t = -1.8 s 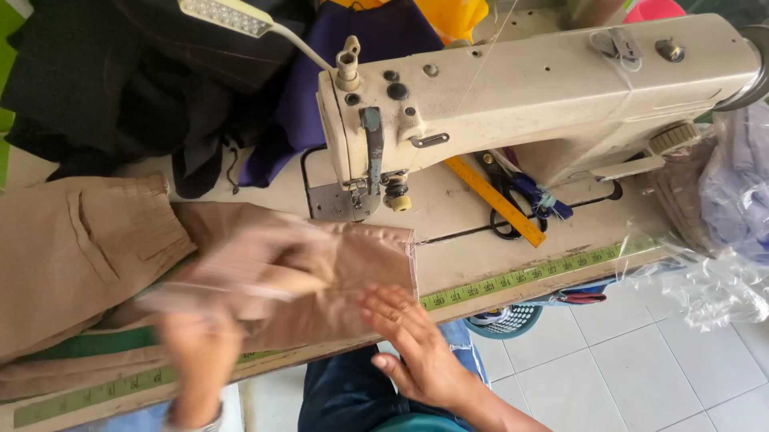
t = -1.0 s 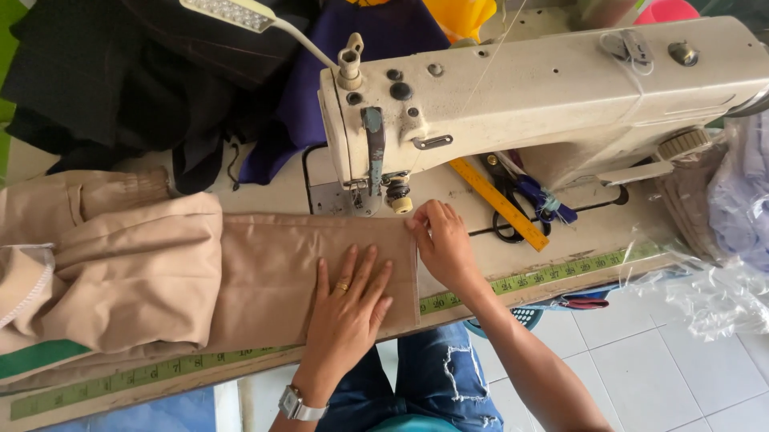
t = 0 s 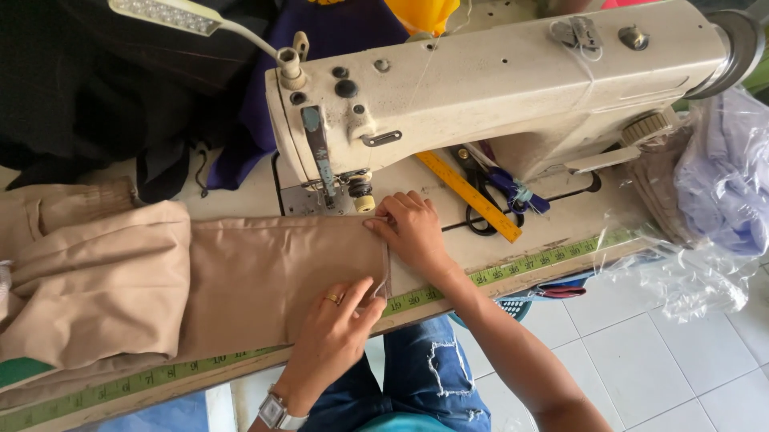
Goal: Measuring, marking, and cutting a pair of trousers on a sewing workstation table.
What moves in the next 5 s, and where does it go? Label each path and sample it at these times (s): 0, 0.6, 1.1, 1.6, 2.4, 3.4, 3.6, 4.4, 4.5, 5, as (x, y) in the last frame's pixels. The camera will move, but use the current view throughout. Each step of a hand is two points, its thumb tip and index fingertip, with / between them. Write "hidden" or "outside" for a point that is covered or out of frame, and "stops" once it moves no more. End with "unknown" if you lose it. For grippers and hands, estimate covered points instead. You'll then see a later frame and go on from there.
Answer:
khaki trousers with green stripe: (162, 282) (162, 288) (155, 299) (157, 299) (153, 303) (160, 302) (158, 303) (157, 311) (160, 314) (174, 307)
left hand: (358, 307)/(376, 304) (364, 359)/(371, 341) (394, 336)/(395, 343) (412, 333)/(404, 309) (373, 348)/(382, 326) (326, 349)/(339, 321) (324, 355)/(341, 330) (302, 290)/(289, 248) (306, 282)/(291, 250) (386, 211)/(376, 216)
right hand: (367, 221)/(382, 219) (368, 215)/(386, 217) (368, 216)/(383, 219) (373, 222)/(385, 219) (336, 266)/(335, 220) (330, 271)/(331, 222) (333, 274)/(333, 223) (318, 332)/(324, 278) (321, 335)/(327, 280) (333, 333)/(337, 282)

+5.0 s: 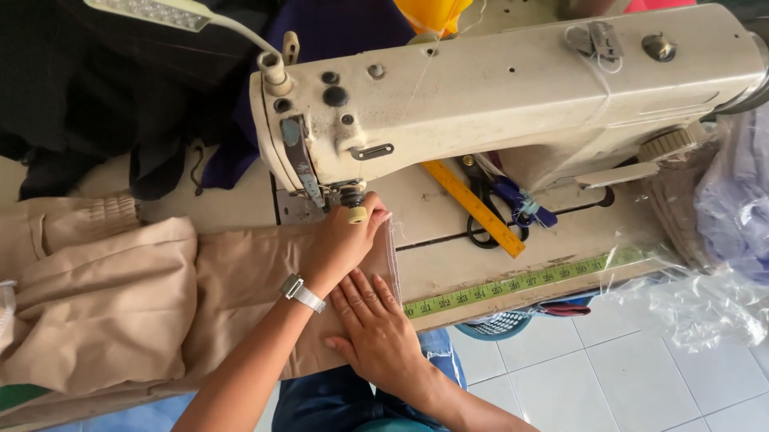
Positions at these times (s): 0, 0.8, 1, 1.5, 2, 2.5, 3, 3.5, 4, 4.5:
khaki trousers with green stripe: (162, 306) (167, 301) (166, 300) (165, 300) (142, 316) (58, 358) (66, 347) (116, 326) (131, 325) (129, 322)
left hand: (386, 214)/(376, 218) (389, 211)/(380, 210) (388, 207)/(379, 213) (385, 212)/(395, 206) (403, 268)/(396, 228) (147, 368)/(168, 346) (199, 320)/(166, 338) (306, 361)/(314, 334) (265, 358)/(259, 311) (176, 362)/(185, 334)
right hand: (324, 339)/(331, 286) (391, 269)/(397, 281) (393, 267)/(398, 277) (391, 339)/(382, 314) (404, 351)/(400, 325) (331, 294)/(336, 239) (337, 286)/(346, 233) (395, 272)/(375, 242) (363, 269)/(357, 249) (370, 260)/(355, 253)

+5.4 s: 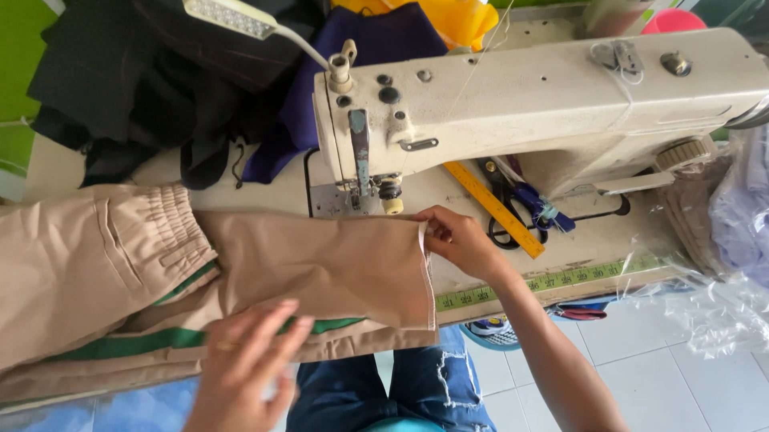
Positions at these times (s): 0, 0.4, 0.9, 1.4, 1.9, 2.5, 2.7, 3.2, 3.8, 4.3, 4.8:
khaki trousers with green stripe: (195, 286) (194, 290) (205, 293) (193, 290) (192, 293) (198, 294) (200, 294) (210, 285) (231, 287) (217, 299) (225, 290)
left hand: (282, 362)/(307, 321) (431, 334)/(425, 343) (445, 338)/(446, 355) (299, 349)/(313, 323) (209, 351)/(236, 328) (214, 366)/(229, 342) (241, 382)/(238, 348) (410, 250)/(424, 231) (358, 184)/(358, 190) (446, 236)/(435, 237) (428, 230)/(423, 236)
right hand: (426, 239)/(413, 224) (432, 234)/(423, 230) (436, 228)/(417, 227) (420, 243)/(419, 216) (420, 230)/(418, 210) (421, 206)/(436, 235) (425, 210)/(446, 241) (432, 246)/(442, 261) (435, 336)/(446, 306) (439, 366)/(444, 384) (440, 360)/(429, 371)

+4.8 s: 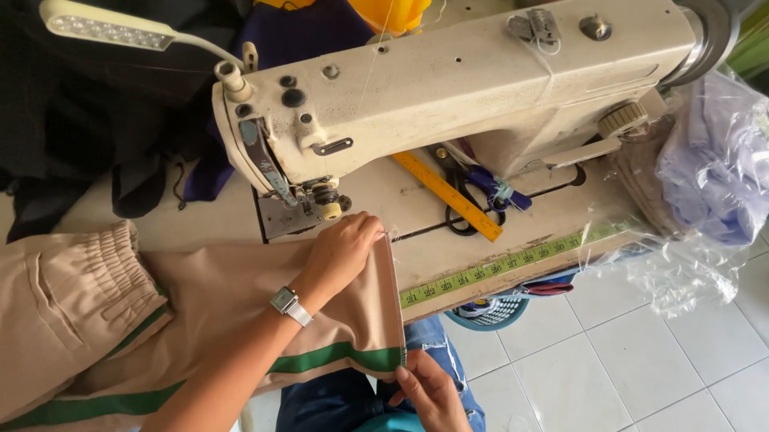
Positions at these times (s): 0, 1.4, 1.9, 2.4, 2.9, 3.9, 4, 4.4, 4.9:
khaki trousers with green stripe: (156, 330) (183, 310) (176, 312) (169, 314) (152, 325) (141, 335) (152, 326) (143, 325) (127, 318)
left hand: (376, 233)/(372, 239) (385, 191)/(388, 200) (384, 193)/(389, 198) (358, 228)/(372, 191) (162, 398)/(184, 348) (197, 325)/(151, 268) (172, 333)/(141, 265) (75, 324)/(86, 289) outside
right hand: (399, 366)/(392, 378) (435, 317)/(427, 319) (428, 319)/(442, 302) (373, 234)/(370, 200) (360, 251)/(365, 208) stops

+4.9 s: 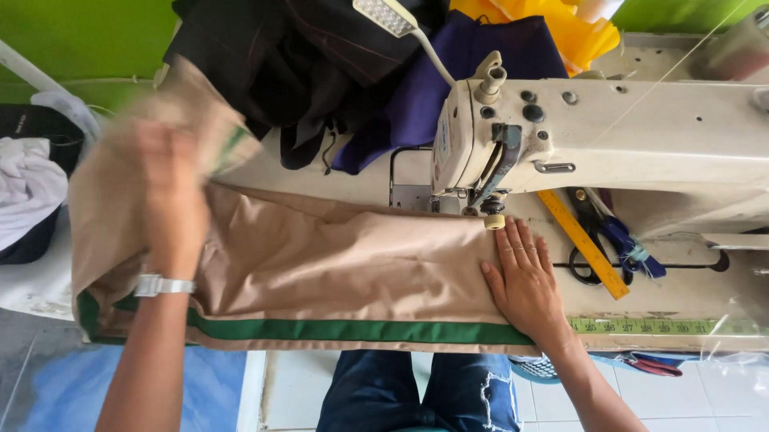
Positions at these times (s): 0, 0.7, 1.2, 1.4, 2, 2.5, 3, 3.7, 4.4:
khaki trousers with green stripe: (264, 258) (266, 255) (270, 262) (271, 266) (289, 263) (302, 260) (311, 259) (347, 269) (354, 262)
left hand: (184, 162)/(179, 133) (307, 223)/(309, 213) (345, 231)/(325, 227) (346, 229)/(326, 225) (379, 218)/(364, 221) (381, 212)/(364, 215) (380, 226)/(403, 211) (519, 228)/(518, 231) (531, 223)/(532, 229)
right hand: (480, 266)/(498, 228) (482, 265)/(501, 224) (488, 267)/(504, 225) (496, 267)/(509, 224) (400, 350)/(389, 335) (389, 352)/(383, 333) (533, 381)/(520, 381) (530, 361)/(519, 379) (532, 354)/(517, 369)

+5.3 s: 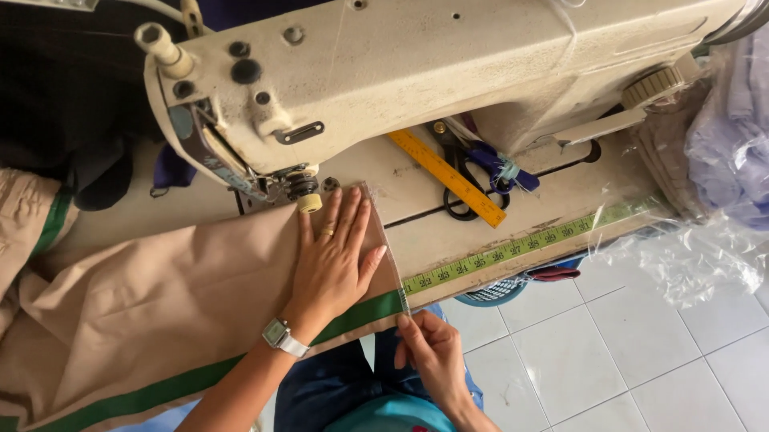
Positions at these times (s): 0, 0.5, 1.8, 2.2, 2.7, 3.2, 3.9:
khaki trousers with green stripe: (156, 312) (102, 335) (70, 310) (75, 313) (113, 324) (123, 326) (123, 326)
yellow ruler: (448, 178) (448, 178) (448, 178) (448, 178) (448, 178) (462, 163) (435, 261)
left hand: (385, 250)/(369, 200) (350, 240)/(344, 197) (288, 241)/(279, 200) (286, 254)/(278, 212) (320, 289)/(294, 240) (319, 287)/(296, 241) (323, 295)/(298, 249)
right hand: (401, 316)/(402, 342) (343, 248)/(330, 220) (292, 261)/(306, 207) (288, 276)/(305, 220) (329, 258)/(333, 212) (460, 164)/(452, 152) (477, 146)/(453, 130)

